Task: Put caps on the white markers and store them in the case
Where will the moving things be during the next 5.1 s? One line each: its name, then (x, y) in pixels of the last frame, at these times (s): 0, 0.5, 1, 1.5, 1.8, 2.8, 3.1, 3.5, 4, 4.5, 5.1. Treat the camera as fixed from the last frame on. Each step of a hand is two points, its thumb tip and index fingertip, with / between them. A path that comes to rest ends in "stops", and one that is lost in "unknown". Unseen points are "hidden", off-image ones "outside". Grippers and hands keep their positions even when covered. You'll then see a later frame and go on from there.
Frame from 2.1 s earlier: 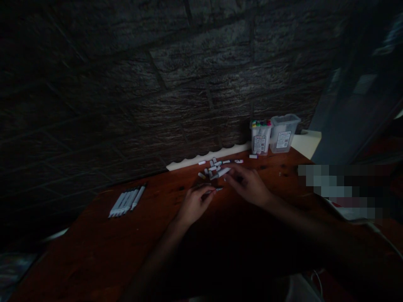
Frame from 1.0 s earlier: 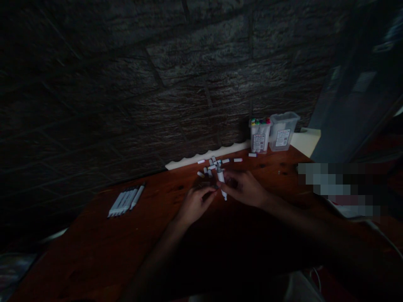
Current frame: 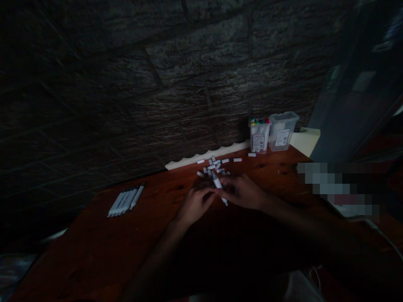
white dual-tip marker: (220, 188) (219, 191) (219, 191) (218, 193) (217, 194) (219, 187) (220, 185) (221, 183) (221, 184) (223, 178) (222, 182)
right hand: (218, 192)/(219, 192) (217, 196)/(218, 196) (218, 195)/(219, 195) (218, 198)/(217, 197) (218, 200)/(215, 199) (219, 191)/(217, 190) (221, 188)/(217, 187) (221, 186)/(218, 185) (221, 186)/(217, 186) (225, 183)/(218, 178) (222, 186)/(217, 181)

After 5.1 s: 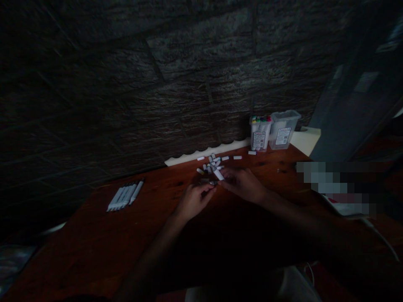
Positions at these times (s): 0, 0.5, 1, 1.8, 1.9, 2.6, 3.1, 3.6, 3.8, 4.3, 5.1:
white dual-tip marker: (222, 179) (219, 183) (217, 187) (216, 189) (217, 189) (215, 192) (215, 192) (215, 193) (215, 193) (215, 192) (216, 187)
right hand: (222, 183)/(217, 178) (220, 188)/(215, 185) (218, 192)/(213, 188) (218, 194)/(213, 190) (218, 194)/(213, 191) (218, 198)/(211, 194) (218, 198)/(210, 194) (218, 199)/(211, 194) (218, 199)/(211, 195) (218, 198)/(211, 193) (218, 194)/(212, 189)

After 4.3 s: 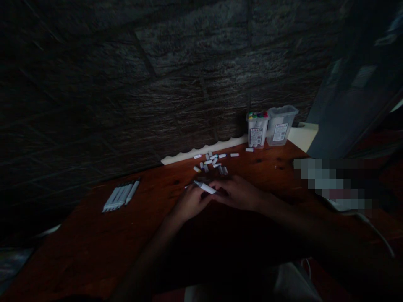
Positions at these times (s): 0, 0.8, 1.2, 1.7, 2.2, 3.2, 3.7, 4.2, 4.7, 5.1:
white dual-tip marker: (212, 190) (212, 186) (215, 177) (216, 176) (217, 175) (211, 191) (211, 191) (212, 191) (214, 191) (218, 176)
left hand: (211, 196)/(213, 194) (211, 194)/(214, 194) (207, 187)/(208, 190) (204, 184)/(203, 189) (207, 185)/(205, 191) (208, 193)/(211, 194) (208, 193)/(211, 194) (209, 193)/(211, 193) (210, 192)/(212, 193) (206, 187)/(207, 191)
right hand: (215, 197)/(207, 192) (215, 192)/(208, 188) (216, 183)/(211, 179) (218, 181)/(212, 177) (218, 181)/(213, 174) (213, 197)/(210, 193) (214, 197)/(210, 194) (214, 197)/(211, 194) (217, 199)/(213, 194) (217, 184)/(217, 178)

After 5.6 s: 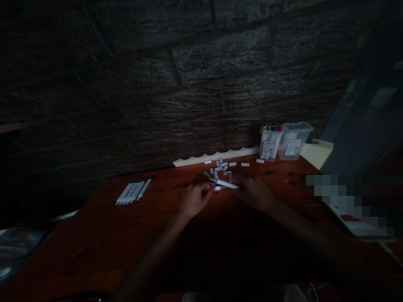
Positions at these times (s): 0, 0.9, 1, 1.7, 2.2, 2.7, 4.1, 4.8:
white dual-tip marker: (227, 185) (229, 187) (229, 187) (217, 175) (225, 177) (232, 170) (236, 171) (231, 172)
left hand: (213, 190)/(211, 195) (215, 187)/(216, 184) (215, 187)/(215, 177) (212, 185)/(213, 176) (215, 186)/(212, 169) (216, 188)/(202, 165) (180, 170)/(181, 186) (220, 190)/(220, 179)
right hand: (234, 188)/(231, 184) (241, 188)/(234, 184) (240, 187)/(233, 183) (229, 185)/(228, 180) (236, 171)/(234, 179) (241, 167)/(241, 175) (245, 167)/(244, 173) (232, 174)/(234, 179)

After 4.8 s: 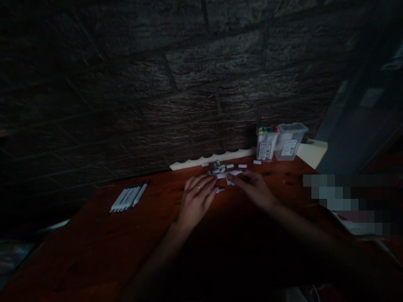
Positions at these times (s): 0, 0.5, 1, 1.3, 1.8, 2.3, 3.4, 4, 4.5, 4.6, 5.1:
white dual-tip marker: (229, 174) (215, 174) (194, 169) (196, 174) (192, 179) (190, 183) (204, 218) (211, 206) (223, 200) (230, 184) (236, 167)
left hand: (218, 193)/(218, 182) (213, 189)/(211, 179) (197, 179)/(196, 175) (199, 181)/(199, 176) (196, 183)/(194, 171) (192, 184)/(189, 168) (195, 232)/(210, 213) (209, 212)/(219, 200) (216, 193)/(220, 197) (205, 184)/(207, 186) (211, 194)/(215, 186)
right hand: (230, 177)/(232, 182) (231, 177)/(226, 173) (237, 171)/(233, 175) (236, 170)/(235, 179) (236, 173)/(233, 180) (234, 174)/(232, 180) (233, 175)/(230, 181) (234, 177)/(231, 172) (230, 190)/(220, 184) (234, 181)/(228, 174) (231, 178)/(231, 178)

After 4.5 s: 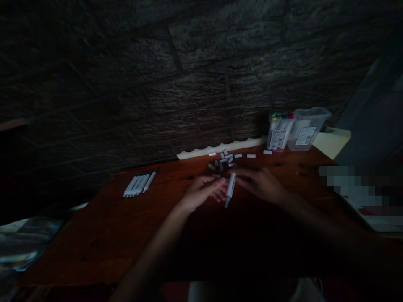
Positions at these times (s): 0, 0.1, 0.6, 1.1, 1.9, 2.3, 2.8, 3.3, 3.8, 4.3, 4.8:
white dual-tip marker: (230, 188) (238, 172) (245, 154) (260, 156) (262, 158) (263, 156) (260, 156) (256, 156) (253, 157) (237, 171) (232, 174)
white marker cap: (216, 176) (216, 176) (215, 179) (213, 170) (224, 178) (224, 176) (210, 172) (218, 170) (221, 172) stops
left hand: (224, 181)/(227, 185) (212, 171)/(214, 174) (218, 182)/(222, 174) (217, 175)/(216, 166) (225, 181)/(227, 176) (226, 181)/(227, 175) (216, 175)/(216, 169) (215, 177)/(218, 171) (216, 180)/(223, 176) (216, 180)/(221, 176) (212, 178)/(215, 175)
right hand: (237, 178)/(228, 172) (242, 169)/(235, 162) (240, 166)/(239, 166) (242, 162)/(242, 169) (250, 160)/(244, 154) (248, 159)/(244, 155) (248, 157)/(246, 155) (247, 158)/(247, 167) (245, 161)/(242, 166) (236, 173)/(232, 164) (235, 172)/(231, 165)

